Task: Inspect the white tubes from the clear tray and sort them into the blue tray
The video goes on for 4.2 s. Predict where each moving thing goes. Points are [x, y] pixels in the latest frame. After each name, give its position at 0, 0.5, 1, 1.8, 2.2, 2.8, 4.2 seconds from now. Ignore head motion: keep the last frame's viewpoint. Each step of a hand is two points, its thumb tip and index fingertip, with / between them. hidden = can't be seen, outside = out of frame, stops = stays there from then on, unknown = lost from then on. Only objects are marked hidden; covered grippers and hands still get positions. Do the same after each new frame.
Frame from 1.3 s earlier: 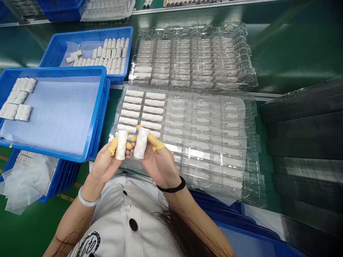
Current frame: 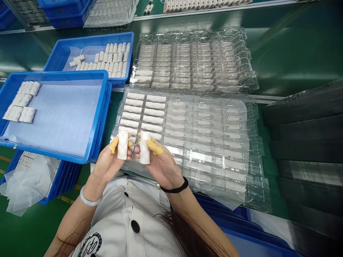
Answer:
white tube: [123, 145] [122, 143] [121, 144] [120, 144] [120, 146] [121, 147] [130, 143]
white tube: [145, 147] [141, 147] [141, 148] [141, 148] [146, 152] [141, 148] [141, 161]
left hand: [118, 136]/[130, 137] [115, 136]/[130, 138] [116, 136]/[131, 139] [117, 136]/[129, 138] [117, 136]/[129, 139] [116, 137]/[128, 141] [133, 145]/[133, 139]
right hand: [145, 140]/[141, 137] [152, 133]/[140, 129] [150, 134]/[140, 129] [145, 144]/[141, 134] [146, 140]/[139, 139] [150, 137]/[139, 130] [144, 164]/[142, 160]

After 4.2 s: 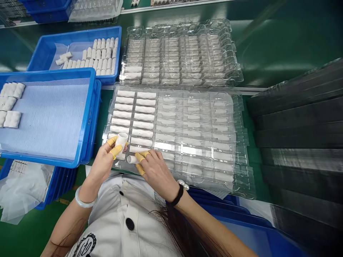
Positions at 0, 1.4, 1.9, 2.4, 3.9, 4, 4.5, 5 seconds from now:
white tube: [121, 142] hidden hidden [167, 96] stops
white tube: [9, 119] [9, 119] [17, 122] [43, 110] [111, 150] [111, 150] [111, 148] [113, 145]
white tube: [16, 120] [16, 120] [24, 121] [53, 106] [125, 149] [125, 149] [126, 146] [130, 145]
left hand: [123, 145]/[124, 138] [40, 123]/[44, 116] [30, 119]/[27, 119] [55, 109]/[63, 112] [112, 157]/[113, 141] [112, 157]/[112, 141] [113, 155]/[113, 142] [106, 139]/[115, 138]

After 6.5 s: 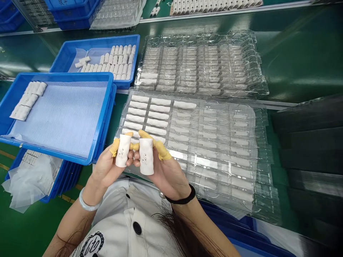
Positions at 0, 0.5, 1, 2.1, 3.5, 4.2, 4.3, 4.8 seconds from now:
left hand: [120, 137]/[132, 148] [117, 137]/[131, 139] [121, 138]/[132, 142] [120, 137]/[133, 141] [123, 138]/[133, 140] [120, 138]/[135, 144] stops
right hand: [153, 138]/[138, 133] [151, 138]/[139, 130] [152, 142]/[141, 140] [151, 140]/[143, 142] [147, 155]/[143, 133] [154, 139]/[142, 137] [153, 141]/[145, 140] [157, 133]/[140, 137]

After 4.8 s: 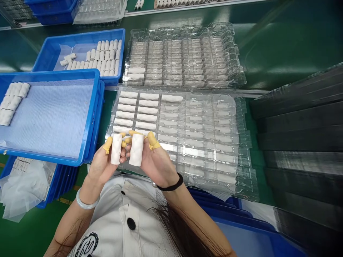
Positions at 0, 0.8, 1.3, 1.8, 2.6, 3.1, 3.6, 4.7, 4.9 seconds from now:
white tube: [116, 149] [128, 148] [175, 101] [172, 105] stops
white tube: [136, 150] [138, 147] hidden hidden [172, 113] stops
white tube: [4, 116] hidden hidden hidden hidden hidden [35, 112] [99, 155] [100, 157]
white tube: [9, 117] [9, 117] hidden hidden hidden hidden [50, 114] [113, 153] [113, 154]
left hand: [111, 136]/[125, 140] [123, 141]/[125, 134] [119, 145]/[124, 139] [99, 146]/[103, 140] unknown
right hand: [146, 128]/[130, 133] [126, 145]/[133, 132] [170, 105]/[170, 100] [165, 100]/[164, 99] [176, 127]/[173, 114] [172, 133]/[165, 126] [133, 137]/[127, 130] [123, 156]/[118, 143] [123, 157]/[118, 143]

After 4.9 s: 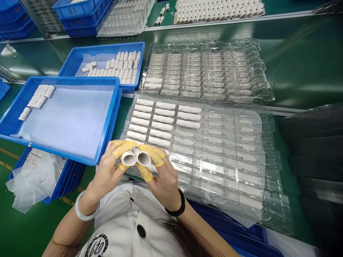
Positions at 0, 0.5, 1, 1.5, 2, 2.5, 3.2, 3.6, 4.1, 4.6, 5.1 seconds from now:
white tube: [129, 158] [128, 159] [126, 153] [127, 156] [128, 151] [128, 152] [125, 156] [125, 155] [127, 156] [124, 156] [127, 155]
white tube: [143, 158] [142, 159] [139, 154] [144, 163] [146, 153] [146, 155] [150, 157] [148, 157] [149, 158] [146, 159] [151, 160]
left hand: [133, 160]/[137, 145] [130, 160]/[137, 147] [132, 161]/[131, 145] [124, 144]/[129, 150] [120, 146]/[130, 144] [122, 146]/[133, 144] [120, 142]/[135, 142] [120, 140]/[134, 139] [124, 139]/[139, 144] [121, 138]/[136, 142] [124, 139]/[136, 142]
right hand: [140, 162]/[139, 148] [140, 162]/[138, 148] [137, 163]/[133, 150] [141, 149]/[134, 151] [144, 146]/[137, 146] [145, 146]/[139, 144] [159, 140]/[141, 137] [153, 142]/[140, 137] [158, 139]/[141, 142] [155, 142]/[140, 141] [153, 147]/[149, 149]

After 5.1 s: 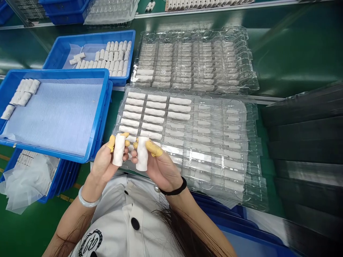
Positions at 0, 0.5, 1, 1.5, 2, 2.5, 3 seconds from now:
white tube: [119, 150] [118, 149] [118, 149] [120, 149] [119, 148] [120, 147] [130, 145]
left hand: [115, 134]/[127, 136] [113, 133]/[128, 136] [112, 134]/[127, 136] [116, 134]/[130, 137] [116, 135]/[129, 135] [114, 133]/[130, 134] [126, 133]/[129, 129]
right hand: [144, 141]/[139, 142] [148, 136]/[132, 132] [146, 138]/[132, 131] [144, 141]/[138, 139] [149, 136]/[137, 133] [151, 135]/[136, 132] [127, 153]/[132, 146]

